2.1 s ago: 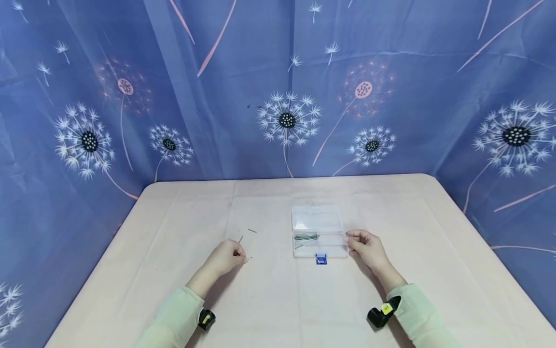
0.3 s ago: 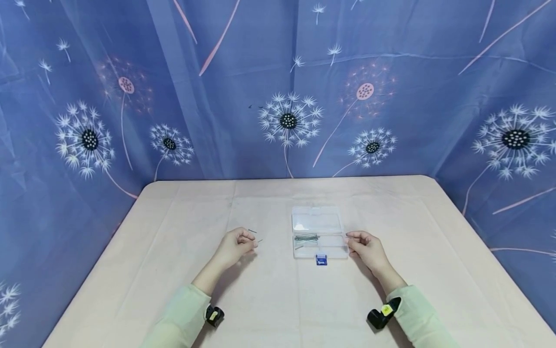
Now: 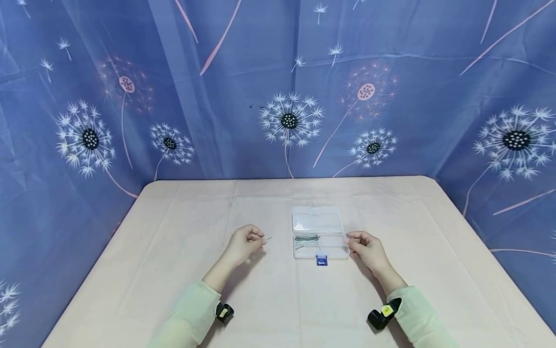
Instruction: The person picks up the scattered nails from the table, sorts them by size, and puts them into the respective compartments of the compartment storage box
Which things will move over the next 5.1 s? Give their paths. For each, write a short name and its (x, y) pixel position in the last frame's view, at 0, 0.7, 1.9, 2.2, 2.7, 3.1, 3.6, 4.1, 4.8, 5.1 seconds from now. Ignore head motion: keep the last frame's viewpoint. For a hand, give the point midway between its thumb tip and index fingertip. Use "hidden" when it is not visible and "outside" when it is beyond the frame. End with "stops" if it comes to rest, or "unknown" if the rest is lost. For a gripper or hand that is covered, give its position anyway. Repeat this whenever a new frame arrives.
small metal nail: (268, 239) (292, 238) hidden hidden hidden hidden hidden hidden hidden hidden
left hand: (267, 240) (292, 240) (297, 240) (284, 233) (257, 229) (243, 233) (240, 240) (241, 240) (239, 239) (242, 234)

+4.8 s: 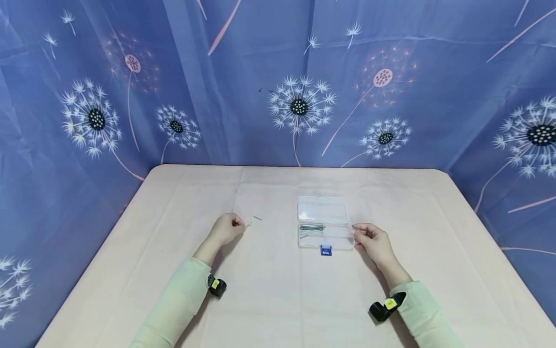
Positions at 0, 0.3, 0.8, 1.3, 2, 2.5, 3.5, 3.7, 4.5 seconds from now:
small metal nail: (248, 225) (250, 222) (256, 225) (275, 230) (295, 232) (304, 231) (311, 238) stops
left hand: (245, 228) (248, 223) (255, 223) (273, 231) (294, 233) (302, 233) (283, 222) (276, 220) (255, 213)

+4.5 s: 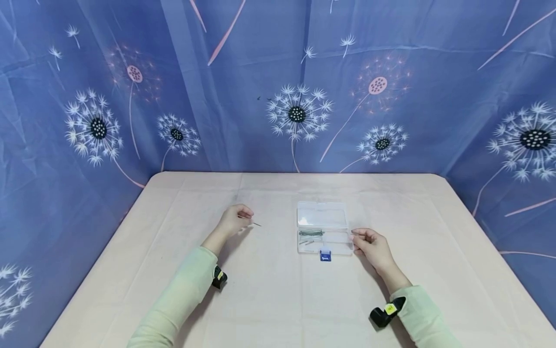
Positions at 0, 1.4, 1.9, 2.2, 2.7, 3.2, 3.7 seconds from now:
small metal nail: (257, 224) (257, 224) (258, 218) (261, 221) (276, 227) (291, 230) (301, 233)
left hand: (254, 218) (254, 223) (255, 219) (259, 220) (275, 226) (290, 230) (299, 235)

